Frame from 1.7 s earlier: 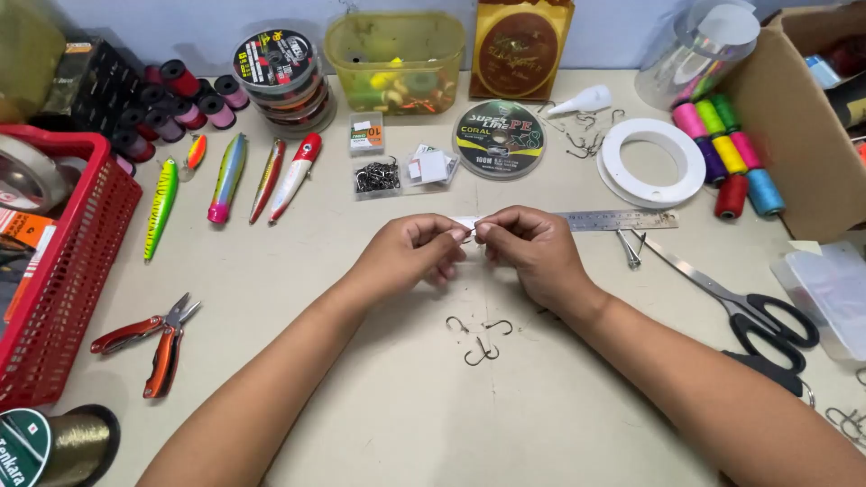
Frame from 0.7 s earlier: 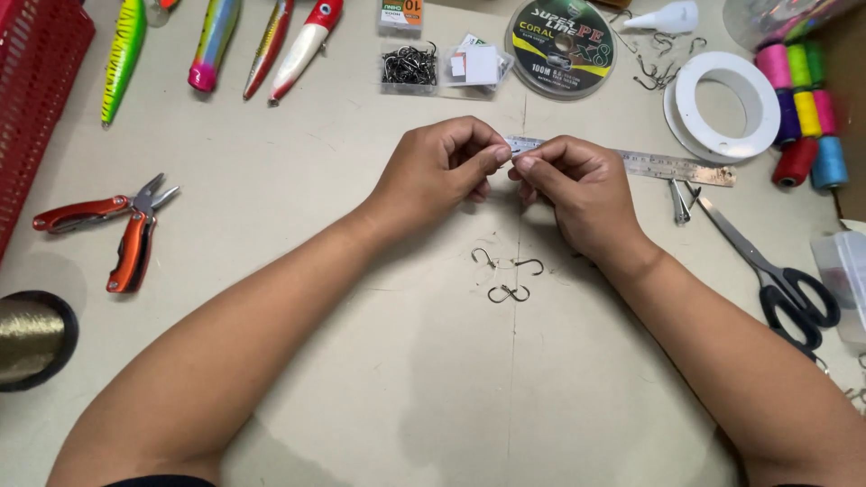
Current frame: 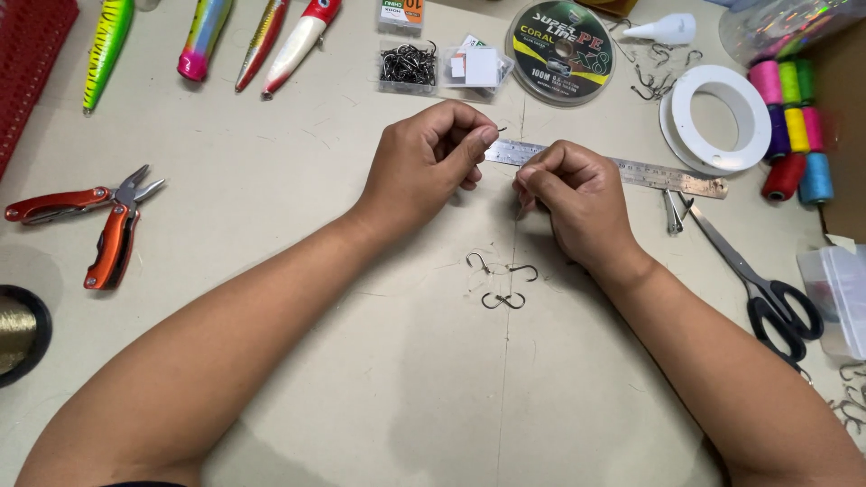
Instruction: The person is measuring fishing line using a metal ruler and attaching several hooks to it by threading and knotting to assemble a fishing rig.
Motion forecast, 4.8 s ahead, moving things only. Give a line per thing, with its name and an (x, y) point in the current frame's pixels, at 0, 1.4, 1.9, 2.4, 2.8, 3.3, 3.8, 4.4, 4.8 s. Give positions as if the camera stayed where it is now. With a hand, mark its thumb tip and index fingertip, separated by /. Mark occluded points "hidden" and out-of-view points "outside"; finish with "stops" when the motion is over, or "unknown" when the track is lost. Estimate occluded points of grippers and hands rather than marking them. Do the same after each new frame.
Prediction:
single small black fishing hook: (498, 130) (508, 149) (511, 161) (518, 176) (519, 182) (518, 192) (519, 194) (515, 179) (516, 172)
left hand: (484, 132)/(489, 134) (499, 145)/(502, 140) (508, 159)/(509, 154) (507, 175)/(516, 166) (506, 180)/(516, 173) (504, 189)/(516, 181) (507, 192)/(514, 185) (505, 175)/(511, 166) (505, 168)/(511, 160)
right hand: (523, 173)/(526, 183) (511, 176)/(510, 170) (518, 176)/(518, 156) (537, 169)/(532, 157) (550, 163)/(543, 146) (543, 156)/(543, 139) (540, 156)/(539, 141) (525, 182)/(528, 153) (529, 182)/(537, 146)

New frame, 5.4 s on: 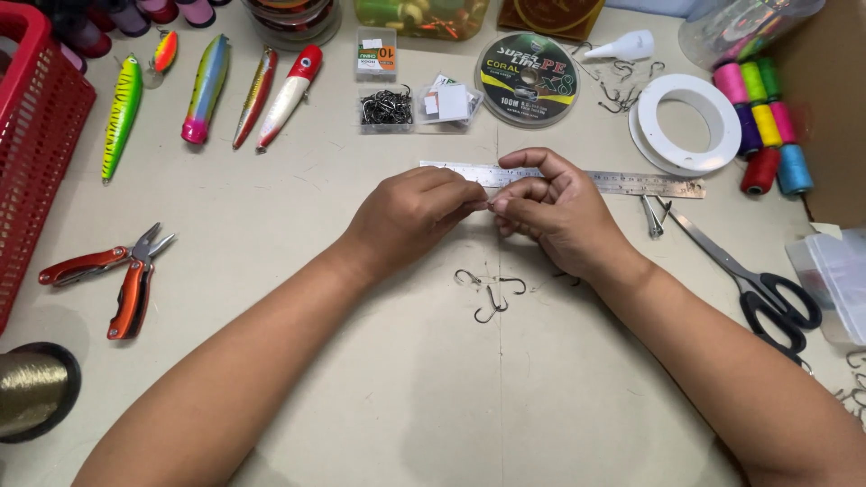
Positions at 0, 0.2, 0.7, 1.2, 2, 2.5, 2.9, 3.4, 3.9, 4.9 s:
fishing line rig with several black hooks: (490, 294) (489, 293) (489, 294) (489, 292) (491, 291) (491, 289) (491, 289) (491, 289) (492, 272) (488, 267)
left hand: (475, 200)/(482, 193) (484, 207)/(482, 177) (476, 208)/(474, 208) (479, 212)/(480, 205) (471, 200)/(471, 201) (473, 207)/(470, 209) (475, 224)/(487, 203) (470, 217)/(474, 210) (473, 199)/(477, 190) (477, 197)/(481, 192)
right hand: (501, 207)/(504, 163) (497, 210)/(504, 169) (490, 219)/(500, 178) (491, 219)/(500, 180) (489, 222)/(495, 182) (490, 221)/(494, 183) (492, 219)/(499, 181) (492, 216)/(501, 181) (505, 209)/(500, 206) (494, 212)/(482, 210)

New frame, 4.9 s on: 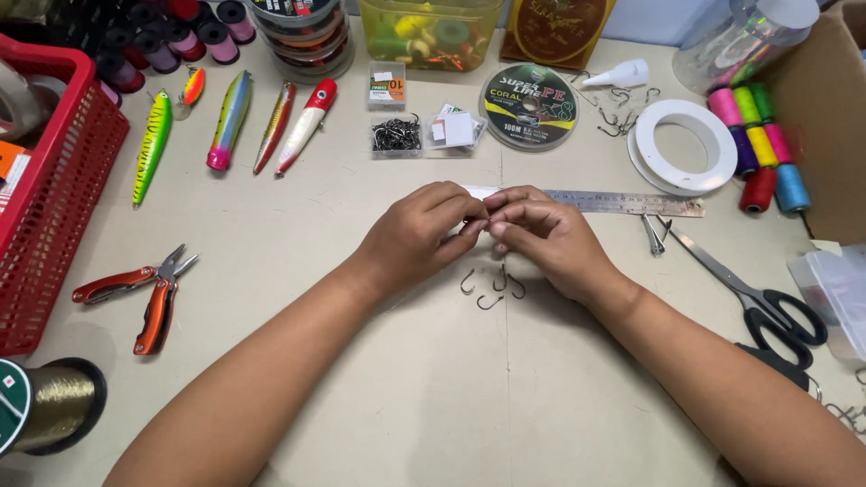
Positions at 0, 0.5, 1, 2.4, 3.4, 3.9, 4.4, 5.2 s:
fishing line rig with several black hooks: (492, 285) (492, 286) (493, 286) (494, 286) (494, 286) (494, 286) (494, 288) (496, 265)
single small black fishing hook: (486, 221) (487, 224) (485, 220) (491, 224) (495, 228) (495, 229) (489, 224) (519, 216)
left hand: (481, 219)/(485, 214) (481, 224)/(484, 217) (480, 223)/(484, 215) (488, 225)/(489, 220) (488, 229)/(492, 226) (487, 235)/(491, 230) (482, 226)/(484, 221) (500, 194)/(487, 210)
right hand: (497, 232)/(486, 230) (490, 240)/(487, 236) (497, 231)/(489, 220) (498, 233)/(491, 228) (498, 239)/(498, 242) (499, 240)/(498, 244) (506, 220)/(492, 219) (534, 226)/(523, 214)

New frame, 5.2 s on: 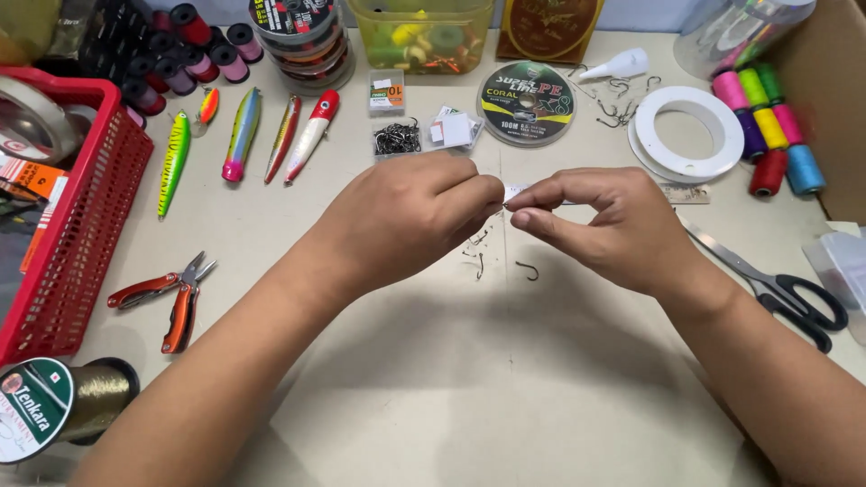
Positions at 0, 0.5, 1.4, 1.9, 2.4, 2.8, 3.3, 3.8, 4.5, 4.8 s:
fishing line rig with several black hooks: (484, 256) (486, 253) (495, 247) (499, 241) (518, 237) (511, 232) (502, 231) (503, 239) (506, 241) (496, 225)
single small black fishing hook: (502, 207) (504, 211) (505, 197) (510, 182) (512, 177) (512, 176) (511, 166) (522, 184) (532, 190) (503, 169)
left hand: (484, 188)/(471, 203) (479, 193)/(477, 211) (493, 179)/(505, 183) (476, 172)/(487, 185) (496, 175)/(500, 179) (497, 178)/(507, 177) (494, 169)/(502, 171) (512, 190)/(505, 186) (507, 185)/(525, 176) (481, 166)/(485, 173)
right hand: (521, 217)/(511, 206) (522, 189)/(517, 188) (491, 223)/(490, 227) (497, 206)/(521, 158) (528, 194)/(510, 189) (514, 190)/(510, 174) (521, 183)/(530, 167) (530, 177)/(539, 178) (527, 189)/(525, 196) (536, 172)/(532, 163)

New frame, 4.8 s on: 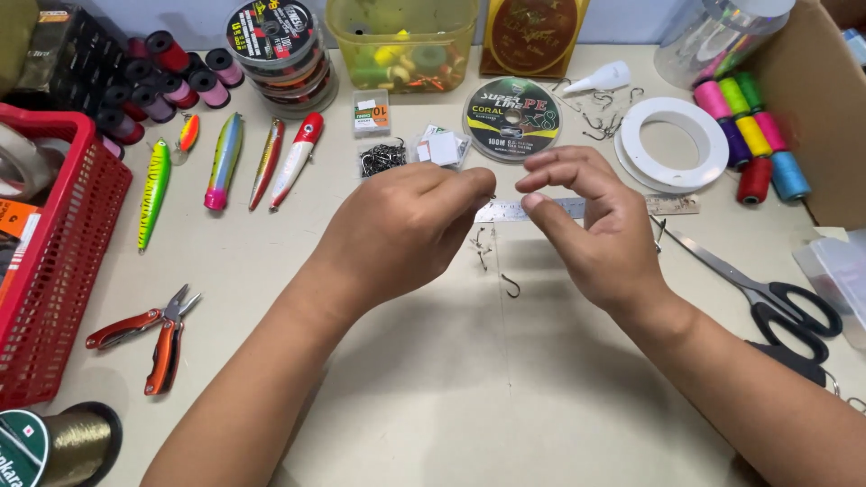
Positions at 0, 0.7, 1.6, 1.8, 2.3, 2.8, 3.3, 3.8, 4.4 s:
fishing line rig with several black hooks: (489, 254) (498, 284) (494, 276) (486, 274) (485, 266) (491, 278) (484, 276) (487, 268) (484, 262)
single small black fishing hook: (492, 196) (491, 239) (489, 229) (490, 226) (495, 236) (505, 248) (480, 213) (479, 219) (490, 232)
left hand: (471, 194)/(474, 201) (469, 236)/(465, 244) (472, 225)/(492, 226) (472, 224)/(493, 216) (475, 223)/(477, 231) (485, 237)/(496, 234) (464, 217)/(471, 214) (468, 221)/(475, 220) (476, 226)/(473, 226)
right hand: (526, 197)/(522, 188) (491, 248)/(484, 251) (494, 242)/(487, 241) (489, 244)/(485, 238) (503, 218)/(507, 221) (500, 231)/(502, 232) (529, 221)/(506, 226) (480, 237)/(476, 218) (509, 209)/(515, 219)

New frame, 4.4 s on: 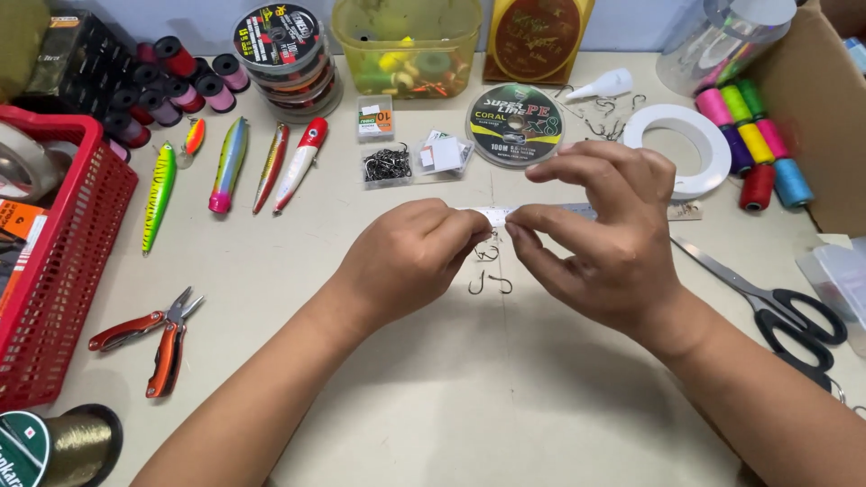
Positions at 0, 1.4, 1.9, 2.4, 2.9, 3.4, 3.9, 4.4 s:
fishing line rig with several black hooks: (489, 264) (486, 276) (486, 270) (487, 270) (495, 284) (490, 284) (487, 275) (489, 274)
single small black fishing hook: (494, 234) (488, 216) (489, 221) (495, 232) (510, 246) (498, 235) (487, 216) (490, 223)
left hand: (480, 228)/(477, 228) (470, 221)/(477, 215) (477, 223)/(482, 222) (482, 232)/(477, 233) (489, 242)/(494, 246) (483, 233)/(490, 231) (476, 219)/(481, 222) (481, 225)/(488, 226)
right hand: (513, 211)/(519, 221) (493, 246)/(483, 235) (484, 232)/(488, 221) (506, 220)/(511, 226) (510, 224)/(510, 224) (501, 239)/(493, 237) (489, 240)/(490, 226) (490, 234)/(495, 223)

